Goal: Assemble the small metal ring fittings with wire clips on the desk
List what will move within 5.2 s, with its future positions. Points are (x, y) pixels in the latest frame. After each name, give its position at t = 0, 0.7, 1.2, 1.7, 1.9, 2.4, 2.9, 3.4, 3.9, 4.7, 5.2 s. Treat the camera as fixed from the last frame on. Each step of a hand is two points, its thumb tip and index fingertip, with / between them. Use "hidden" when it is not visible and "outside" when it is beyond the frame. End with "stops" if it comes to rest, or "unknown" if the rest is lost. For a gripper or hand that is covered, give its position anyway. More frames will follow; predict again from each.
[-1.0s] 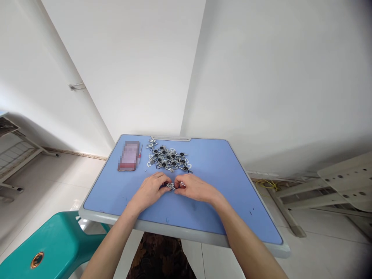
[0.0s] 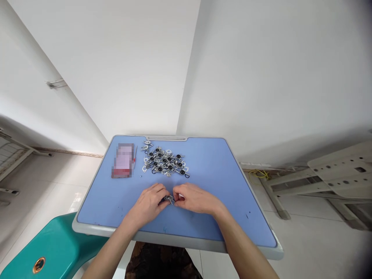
metal ring fitting with wire clips: (170, 199) (169, 207) (168, 207) (168, 206) (169, 205) (168, 205) (167, 205) (167, 206) (167, 205) (167, 205) (164, 199)
small purple screwdriver: hidden hidden hidden hidden hidden hidden hidden hidden hidden (195, 201) (182, 178)
left hand: (168, 200)/(170, 198) (168, 208)/(170, 206) (168, 208)/(170, 206) (168, 207)/(170, 205) (168, 207)/(170, 205) (169, 206)/(169, 204) (168, 207)/(169, 204) (169, 207)/(169, 206) (168, 207)/(169, 207) (167, 206)/(170, 206) (166, 200)/(168, 199)
right hand: (178, 202)/(179, 203) (179, 206)/(179, 209) (178, 206)/(179, 208) (169, 177)/(164, 178) (153, 177)/(148, 176) (148, 175)/(148, 177) (176, 184)/(174, 188) (170, 201)/(172, 203) (171, 202)/(173, 202) (185, 186)/(179, 178) (179, 172)/(173, 171)

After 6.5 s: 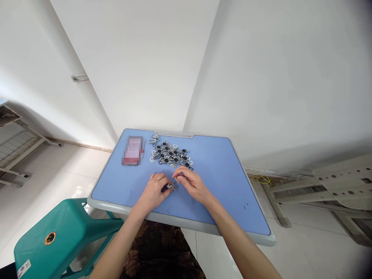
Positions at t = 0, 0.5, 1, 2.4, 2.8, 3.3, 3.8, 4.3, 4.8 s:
small purple screwdriver: (179, 177) (178, 177) (178, 176) (180, 178) (180, 177) (179, 178) (180, 178) (183, 185) (182, 188)
right hand: (179, 176)/(174, 178) (176, 180)/(169, 172) (175, 178)/(173, 173) (178, 179)/(173, 175) (176, 178)/(173, 173) (176, 180)/(174, 176) (175, 180)/(174, 177) (180, 184)/(179, 186) (179, 189)/(178, 192)

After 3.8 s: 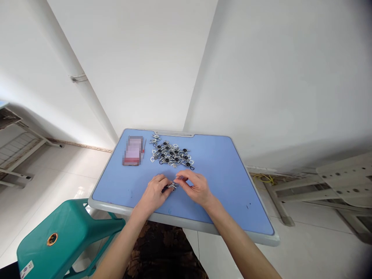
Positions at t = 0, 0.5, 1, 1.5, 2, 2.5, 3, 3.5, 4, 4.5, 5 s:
small purple screwdriver: (181, 177) (185, 185) (183, 188) (183, 186) (181, 183) (185, 182) (186, 185) (187, 187) (185, 185) (183, 186) (184, 183)
right hand: (177, 180)/(175, 177) (181, 184)/(180, 186) (180, 189)/(179, 192) (178, 185)/(175, 187) (177, 183)/(174, 184) (182, 182)/(179, 186) (181, 184)/(179, 189) (182, 185)/(179, 190) (179, 184)/(177, 187) (178, 185)/(177, 188) (180, 182)/(176, 182)

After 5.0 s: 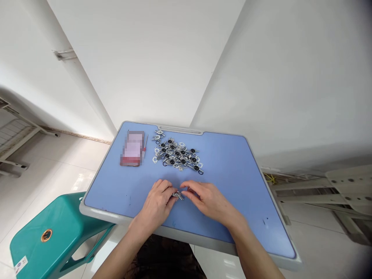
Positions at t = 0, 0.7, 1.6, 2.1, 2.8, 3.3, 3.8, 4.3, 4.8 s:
small purple screwdriver: (191, 191) (198, 187) (194, 188) (193, 188) (189, 188) stops
right hand: (186, 190)/(182, 189) (196, 187)/(189, 186) (193, 190)/(188, 192) (189, 191)/(181, 182) (190, 188)/(179, 179) (187, 191)/(180, 184) (186, 192)/(179, 186) (182, 191)/(182, 189) (184, 191)/(178, 182)

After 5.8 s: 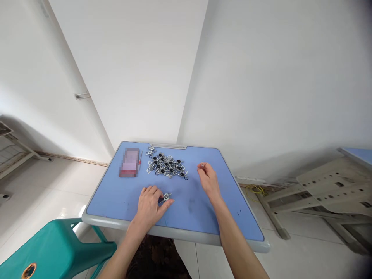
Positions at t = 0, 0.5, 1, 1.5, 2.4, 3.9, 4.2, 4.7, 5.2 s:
small purple screwdriver: (204, 169) (191, 169) hidden hidden hidden (185, 196) (185, 199) (183, 201) (179, 204)
left hand: (172, 199)/(163, 200) (161, 193)/(159, 204) (159, 191)/(158, 201) (158, 190)/(157, 201) (157, 193)/(162, 191) (167, 203)/(171, 201) stops
right hand: (199, 168)/(196, 168) (188, 169)/(183, 168) (176, 177)/(170, 175) (170, 172)/(171, 174) (172, 174)/(171, 176) (181, 194)/(178, 196) (182, 196)/(179, 198) (179, 199)/(175, 201) (177, 200)/(172, 203)

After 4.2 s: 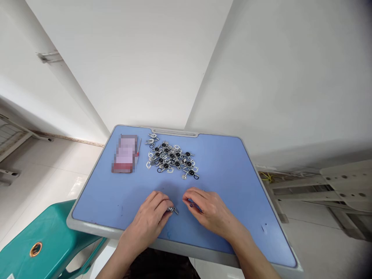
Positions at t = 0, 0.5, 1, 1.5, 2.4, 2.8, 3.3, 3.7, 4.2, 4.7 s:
small purple screwdriver: (194, 205) (191, 208) (185, 212) (191, 212) (190, 192) (182, 197) (181, 198) stops
right hand: (189, 201)/(185, 203) (185, 205)/(180, 207) (183, 207)/(175, 209) (182, 209)/(173, 209) (190, 192)/(184, 187) (182, 198)/(177, 193) (181, 202)/(174, 195) (176, 202)/(170, 193) (178, 201)/(171, 193) (180, 199)/(172, 193)

